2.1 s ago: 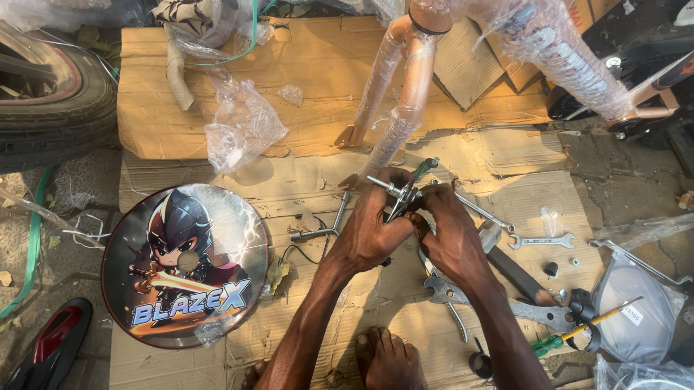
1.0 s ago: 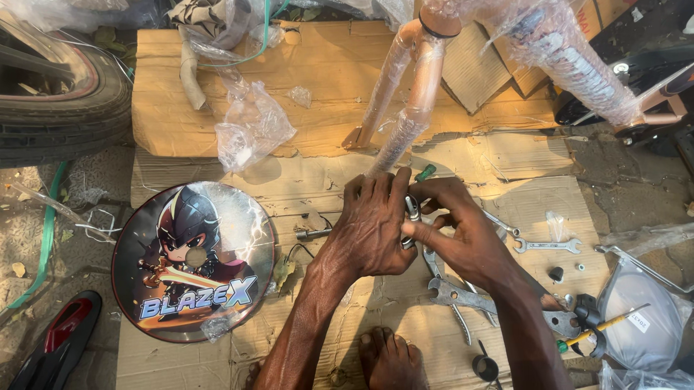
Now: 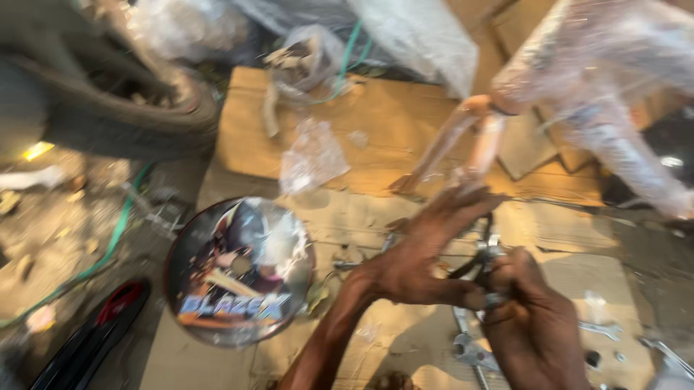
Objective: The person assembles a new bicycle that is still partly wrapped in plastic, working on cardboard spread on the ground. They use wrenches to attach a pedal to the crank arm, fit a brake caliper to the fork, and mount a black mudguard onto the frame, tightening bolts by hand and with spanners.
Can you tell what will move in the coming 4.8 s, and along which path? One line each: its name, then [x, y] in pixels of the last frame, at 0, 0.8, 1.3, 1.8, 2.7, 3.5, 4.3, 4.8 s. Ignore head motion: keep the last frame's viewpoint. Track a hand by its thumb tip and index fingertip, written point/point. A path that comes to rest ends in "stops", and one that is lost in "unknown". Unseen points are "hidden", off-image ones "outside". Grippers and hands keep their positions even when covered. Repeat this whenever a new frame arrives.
black brake caliper: [486, 260] [440, 251] [431, 262] [356, 190] [391, 178] [354, 144] [322, 147] [300, 148]
black mudguard with red reflector: [92, 341] [92, 341] [92, 341] [92, 341] [92, 341] [92, 341] outside [368, 276]
left hand: [481, 299]/[484, 197] [456, 309]/[458, 216] [435, 319]/[453, 225] [360, 210]/[364, 172] [386, 174]/[381, 151] [370, 151]/[356, 126] [370, 189]/[343, 150] [325, 158]/[319, 123]
right hand: [524, 255]/[510, 256] [450, 257]/[452, 266] [445, 262]/[446, 284] [459, 277]/[467, 258] outside [609, 376]/[604, 373] [104, 352]/[49, 311] [422, 312]/[425, 265]

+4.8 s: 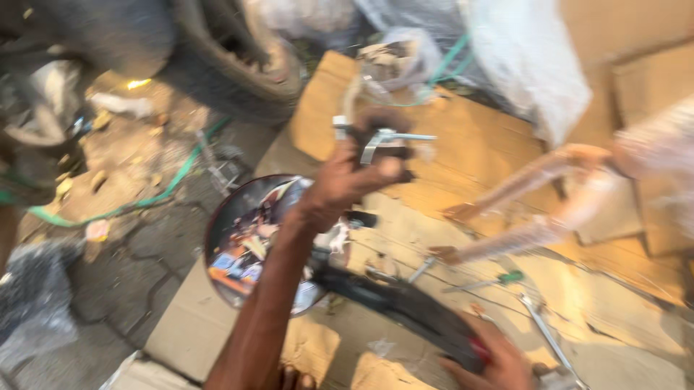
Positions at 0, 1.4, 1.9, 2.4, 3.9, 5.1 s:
black brake caliper: [374, 152] [448, 248] [448, 254] [400, 216] [541, 197] [546, 165]
black mudguard with red reflector: [396, 303] [580, 316] [575, 316] [524, 272] [668, 238] [651, 214]
left hand: [399, 171]/[402, 131] [453, 334]/[459, 239] [462, 329]/[471, 245] [446, 203]/[441, 201] [578, 169]/[566, 167] [571, 134]/[556, 138]
right hand: [441, 362]/[459, 312] outside/[654, 338] outside/[669, 337] [531, 329]/[581, 277] outside [682, 246]/outside

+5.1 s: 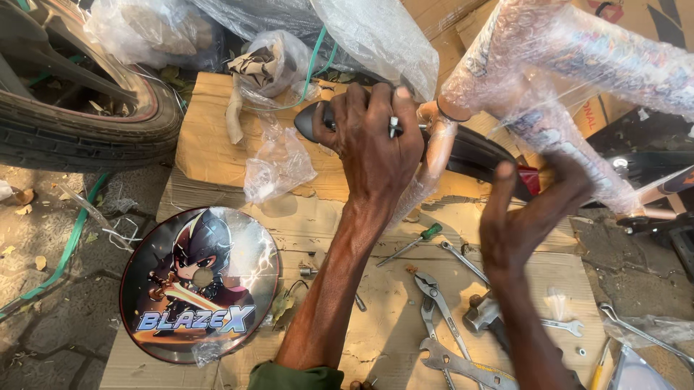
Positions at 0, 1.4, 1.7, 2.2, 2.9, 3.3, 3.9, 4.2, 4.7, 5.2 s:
black brake caliper: [395, 127] [411, 123] [415, 134] [418, 129] [415, 124] [414, 124] [419, 137] [415, 135] [414, 143] [417, 142]
left hand: [400, 95]/[395, 101] [435, 95]/[426, 109] [451, 138]/[410, 102] [418, 136]/[410, 117] [408, 136]/[411, 117] [414, 146]/[411, 118] [457, 156]/[416, 105] [449, 162]/[413, 114] [450, 173]/[425, 123] [448, 176]/[418, 97]
right hand: [513, 160]/[547, 155] [486, 180]/[454, 170] [490, 184]/[483, 179] [490, 180]/[473, 174] [482, 181]/[458, 176] [485, 182]/[463, 177] [454, 203]/[435, 205] [476, 294]/[475, 291] [517, 330]/[520, 323] [424, 294]/[417, 284]

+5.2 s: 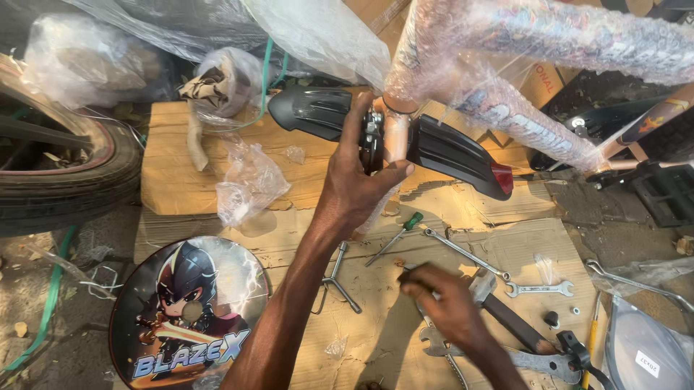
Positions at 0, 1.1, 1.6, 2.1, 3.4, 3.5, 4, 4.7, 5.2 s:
black mudguard with red reflector: [412, 135] [360, 116] [351, 114] [355, 117] [406, 129] [410, 129] [409, 129] [347, 120] [353, 122]
left hand: [409, 167]/[366, 94] [407, 166]/[362, 93] [408, 163]/[361, 92] [406, 163]/[359, 90] [364, 111]/[382, 126] [359, 111]/[377, 124] [367, 117]/[380, 125] [376, 111]/[390, 123] [376, 112]/[390, 126]
right hand: [413, 285]/[405, 276] [414, 126]/[407, 116] [421, 131]/[413, 113] [414, 136]/[413, 114] [455, 149]/[455, 118] [457, 144]/[452, 113] [426, 152]/[417, 117] [415, 128]/[408, 114] [419, 132]/[410, 116]

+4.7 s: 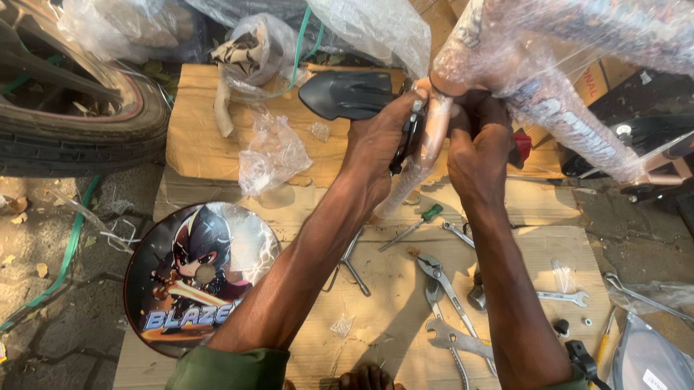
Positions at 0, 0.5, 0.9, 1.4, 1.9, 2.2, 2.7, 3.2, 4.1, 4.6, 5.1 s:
black mudguard with red reflector: [385, 100] [391, 102] [422, 112] [434, 112] [444, 110] [443, 116] [440, 111] [445, 114] [433, 110] stops
long silver ring spanner: [461, 235] [461, 235] [461, 235] [484, 237] [542, 215] [506, 204] [436, 182] [524, 173] [513, 176] [543, 165] [484, 163]
left hand: [418, 93]/[430, 108] [419, 94]/[429, 111] [423, 91]/[423, 109] [419, 92]/[422, 99] [423, 89]/[428, 103] [420, 89]/[430, 101] [423, 86]/[424, 91] [422, 89]/[423, 98] [423, 91]/[424, 101] [420, 88]/[422, 100] [420, 90]/[418, 99]
right hand: [456, 116]/[450, 100] [457, 121]/[451, 103] [480, 214]/[487, 207] [476, 245]/[481, 246] [476, 181]/[480, 145] [457, 152]/[464, 141] [448, 154]/[459, 131] [490, 133]/[486, 130] [474, 145]/[473, 130] [463, 131]/[456, 121] [445, 153]/[451, 149]

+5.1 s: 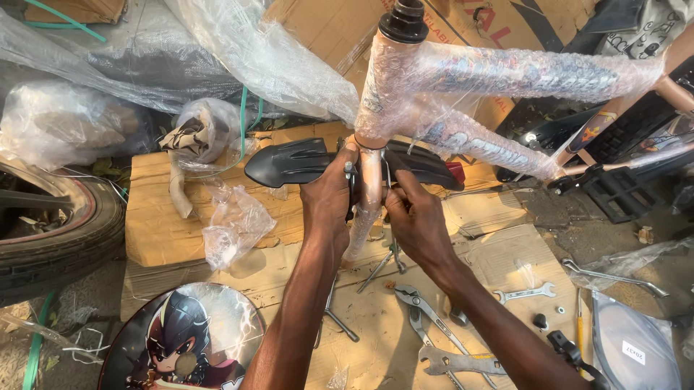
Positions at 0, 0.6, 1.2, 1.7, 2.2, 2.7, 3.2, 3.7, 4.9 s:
long silver ring spanner: [393, 214] [396, 219] [412, 212] [440, 201] [407, 217] [397, 211] [447, 183] [404, 213] [405, 213]
right hand: [389, 191]/[393, 187] [390, 192]/[392, 180] [394, 183]/[399, 179] [410, 168]/[401, 161] [392, 180]/[393, 178] [394, 187]/[398, 181] [415, 159]/[407, 160] [394, 181]/[397, 181] [392, 182]/[389, 183]

